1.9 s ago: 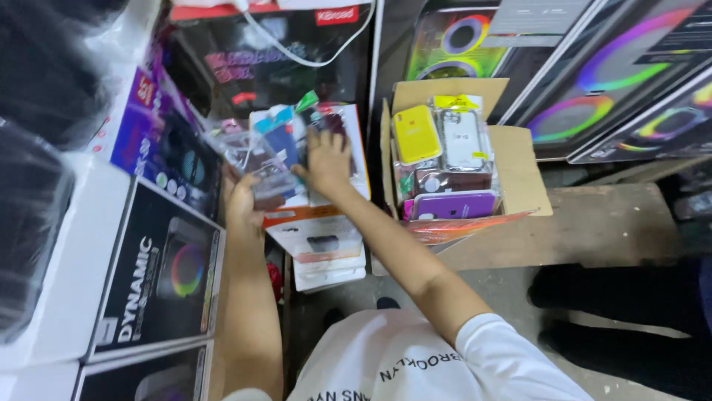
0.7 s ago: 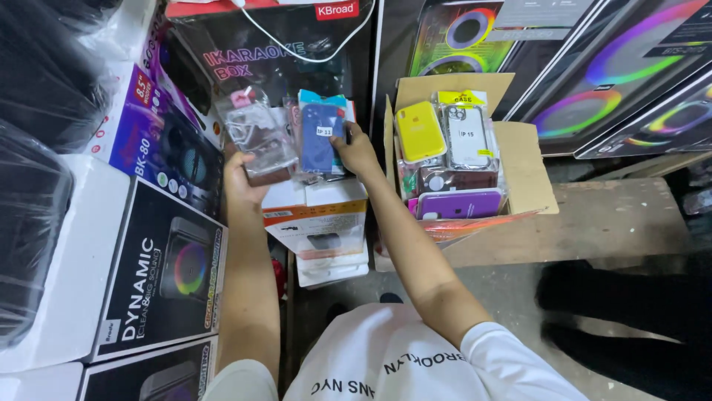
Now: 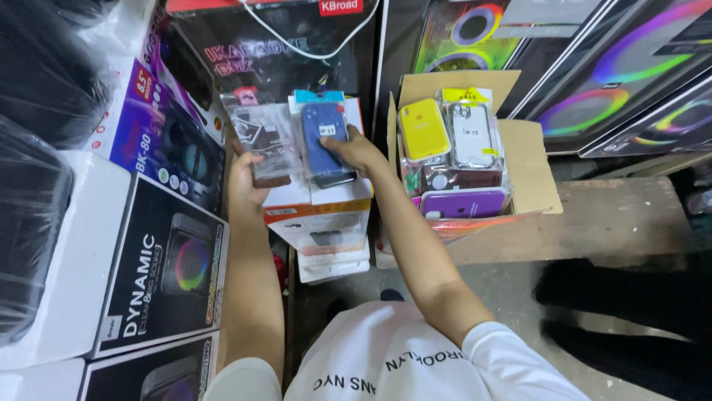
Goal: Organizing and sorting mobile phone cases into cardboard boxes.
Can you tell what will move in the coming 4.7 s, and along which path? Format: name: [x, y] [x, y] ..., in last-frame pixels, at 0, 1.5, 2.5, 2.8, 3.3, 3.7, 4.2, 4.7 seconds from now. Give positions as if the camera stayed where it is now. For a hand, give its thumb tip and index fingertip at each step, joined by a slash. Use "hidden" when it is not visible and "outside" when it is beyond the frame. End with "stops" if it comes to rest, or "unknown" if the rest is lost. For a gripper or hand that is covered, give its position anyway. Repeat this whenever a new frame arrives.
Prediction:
brown cleaning cloth: [267, 173] [302, 88] [263, 136] [331, 106] [331, 96] [310, 113] [327, 113] [334, 137]
clear case in red-tagged bag: [261, 136] [326, 143] [317, 132] [328, 147] [328, 144] [329, 133] [414, 131] [493, 137]
blue case in teal-topped bag: [325, 136] [326, 87] stops
left hand: [261, 160]/[257, 138] [314, 113]/[307, 90] [291, 142]/[258, 115] [341, 125]/[344, 109] [342, 116]/[344, 99] [318, 135]/[321, 115] [332, 129]/[336, 109] [452, 164]/[452, 121]
right hand: [316, 140]/[345, 129] [342, 149]/[347, 135] [327, 155]/[346, 132] [331, 165]/[342, 139] [335, 162]/[345, 139] [338, 152]/[354, 130] [416, 169]/[442, 145] [471, 184]/[516, 158]

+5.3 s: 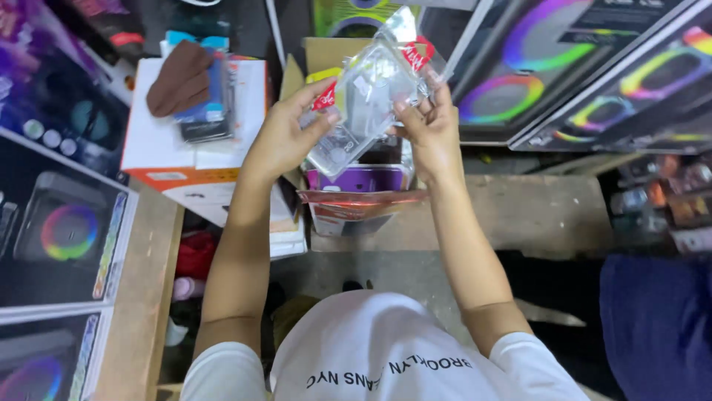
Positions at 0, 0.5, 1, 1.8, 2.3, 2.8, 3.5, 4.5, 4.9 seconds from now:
brown cleaning cloth: [180, 78] [180, 78] [128, 41] [130, 55] [169, 33] [137, 54] [21, 44] [171, 52] [68, 45]
clear case in red-tagged bag: [369, 100] [270, 82] [209, 80] [257, 103] [246, 90] stops
blue case in teal-topped bag: [207, 91] [207, 91] [207, 91] [207, 91] [142, 69] [114, 49] [128, 58] [156, 74] [74, 23]
left hand: [333, 121]/[335, 84] [135, 63]/[108, 48] [157, 55]/[151, 49] [170, 87]/[159, 60] [199, 67]/[206, 48] [173, 91]/[175, 65] [110, 66]/[62, 41] [199, 88]/[204, 70] [137, 63]/[99, 20]
right hand: [400, 107]/[422, 70] [292, 95]/[290, 93] [228, 81]/[229, 86] [270, 93]/[281, 101] [202, 109]/[222, 98] [191, 95]/[203, 84] [183, 101]/[208, 83] [197, 112]/[211, 96] [140, 52]/[134, 47]

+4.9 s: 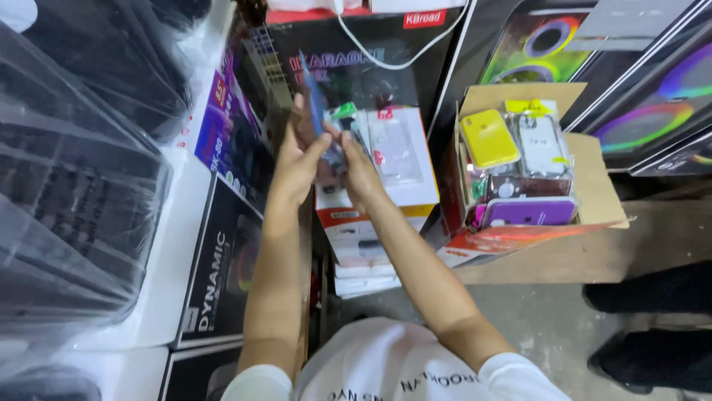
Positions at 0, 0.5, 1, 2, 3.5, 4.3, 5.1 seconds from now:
brown cleaning cloth: [306, 131] [342, 124] [313, 156] [361, 131] [320, 108] [338, 141] [326, 153]
blue case in teal-topped bag: [317, 111] [344, 162] [350, 147] [404, 139] stops
black bow-patterned case in bag: [347, 128] [347, 128] [347, 128] [340, 144] [337, 153] [328, 138] [340, 112]
left hand: [326, 135]/[295, 98] [357, 140]/[356, 122] [313, 167]/[307, 143] [374, 149]/[371, 133] [338, 123]/[333, 107] [347, 159]/[342, 142] [351, 157]/[331, 144]
right hand: [342, 127]/[323, 120] [346, 175]/[354, 152] [357, 157]/[365, 136] [362, 175]/[369, 157] [350, 171]/[358, 154] [342, 170]/[354, 152] [350, 174]/[345, 140]

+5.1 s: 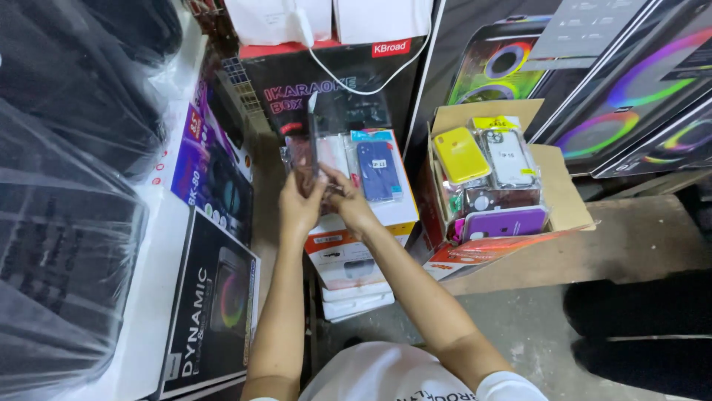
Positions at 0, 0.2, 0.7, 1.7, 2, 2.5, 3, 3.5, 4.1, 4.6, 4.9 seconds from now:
brown cleaning cloth: [303, 178] [295, 189] [332, 148] [277, 198] [295, 162] [313, 135] [317, 173] [288, 191] [318, 132] [303, 170] [303, 191]
black bow-patterned case in bag: [313, 139] [320, 150] [323, 180] [383, 167] [389, 168] stops
pink case in bag: [332, 154] [332, 154] [332, 154] [332, 154] [323, 183] [322, 175] [318, 158] [315, 155] [332, 178] [307, 158] [326, 146]
left hand: [327, 180]/[307, 168] [307, 182]/[289, 165] [341, 160]/[342, 147] [271, 196]/[264, 175] [304, 176]/[295, 153] [327, 148]/[323, 135] [321, 185]/[318, 169] [308, 185]/[295, 173] [334, 147]/[329, 132] [312, 171]/[303, 150] [318, 183]/[295, 157]
right hand: [327, 197]/[320, 165] [327, 185]/[337, 163] [329, 198]/[342, 174] [393, 182]/[399, 163] [337, 195]/[340, 176] [328, 200]/[339, 180] [331, 189]/[351, 159] [326, 177]/[338, 159] [334, 189]/[345, 172] [331, 165]/[313, 158] [332, 181]/[343, 148]

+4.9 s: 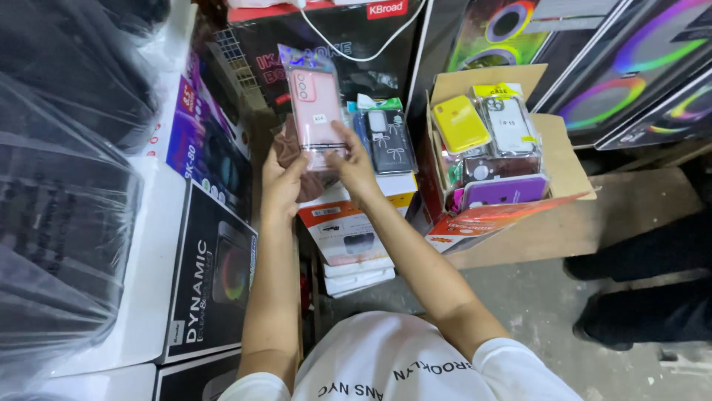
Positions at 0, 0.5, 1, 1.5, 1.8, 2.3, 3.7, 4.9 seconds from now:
brown cleaning cloth: [296, 165] [273, 162] [285, 164] [282, 155] [288, 125] [308, 139] [307, 154] [277, 156]
pink case in bag: [316, 114] [382, 135] [359, 138] [366, 130] [391, 163] stops
grey case in red-tagged bag: [319, 143] [319, 143] [319, 143] [319, 143] [319, 143] [325, 143] [295, 149] [310, 140]
left hand: [311, 156]/[287, 131] [285, 156]/[260, 147] [295, 148]/[276, 139] [296, 142]/[277, 133] [302, 127]/[282, 116] [315, 151]/[312, 136] [326, 172]/[319, 151] [298, 156]/[277, 136]
right hand: [325, 154]/[336, 121] [388, 160]/[398, 144] [367, 156]/[383, 129] [372, 150]/[390, 123] [331, 191]/[337, 171] [341, 189]/[333, 173] [330, 179]/[332, 163] [326, 176]/[334, 155]

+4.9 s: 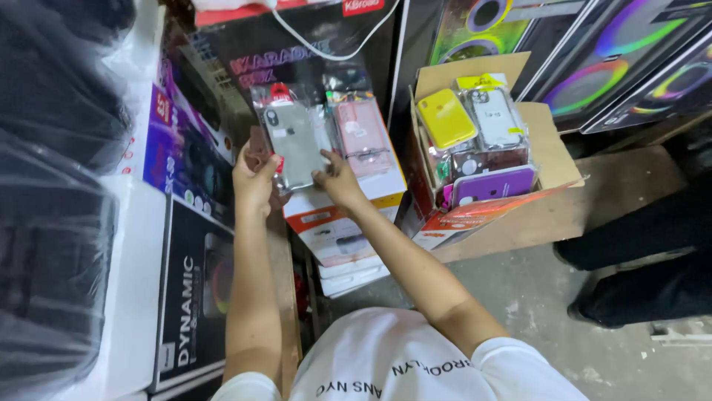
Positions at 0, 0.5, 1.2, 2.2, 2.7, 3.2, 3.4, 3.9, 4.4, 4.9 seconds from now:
brown cleaning cloth: [260, 158] [298, 115] [267, 166] [303, 147] [300, 170] [258, 184] [276, 207] [241, 187] [294, 140] [292, 132]
grey case in red-tagged bag: [291, 141] [312, 153] [352, 111] [359, 131] stops
maroon case in bag: [303, 145] [303, 145] [303, 145] [303, 145] [309, 146] [275, 149] [279, 154] [305, 163] [307, 166] [301, 173]
left hand: [282, 157]/[258, 138] [311, 125]/[303, 111] [271, 165]/[258, 146] [325, 159]/[312, 136] [314, 180]/[307, 160] [271, 172]/[264, 164] [278, 176]/[265, 175] [271, 176]/[228, 171] [305, 157]/[302, 138] [301, 147]/[297, 130]
right hand: [312, 174]/[320, 152] [324, 176]/[331, 158] [372, 147]/[381, 122] [326, 209]/[324, 178] [326, 213]/[326, 174] [277, 194]/[283, 155] [294, 187]/[315, 153] [310, 197]/[318, 187] [316, 198]/[322, 182] [316, 197]/[323, 181]

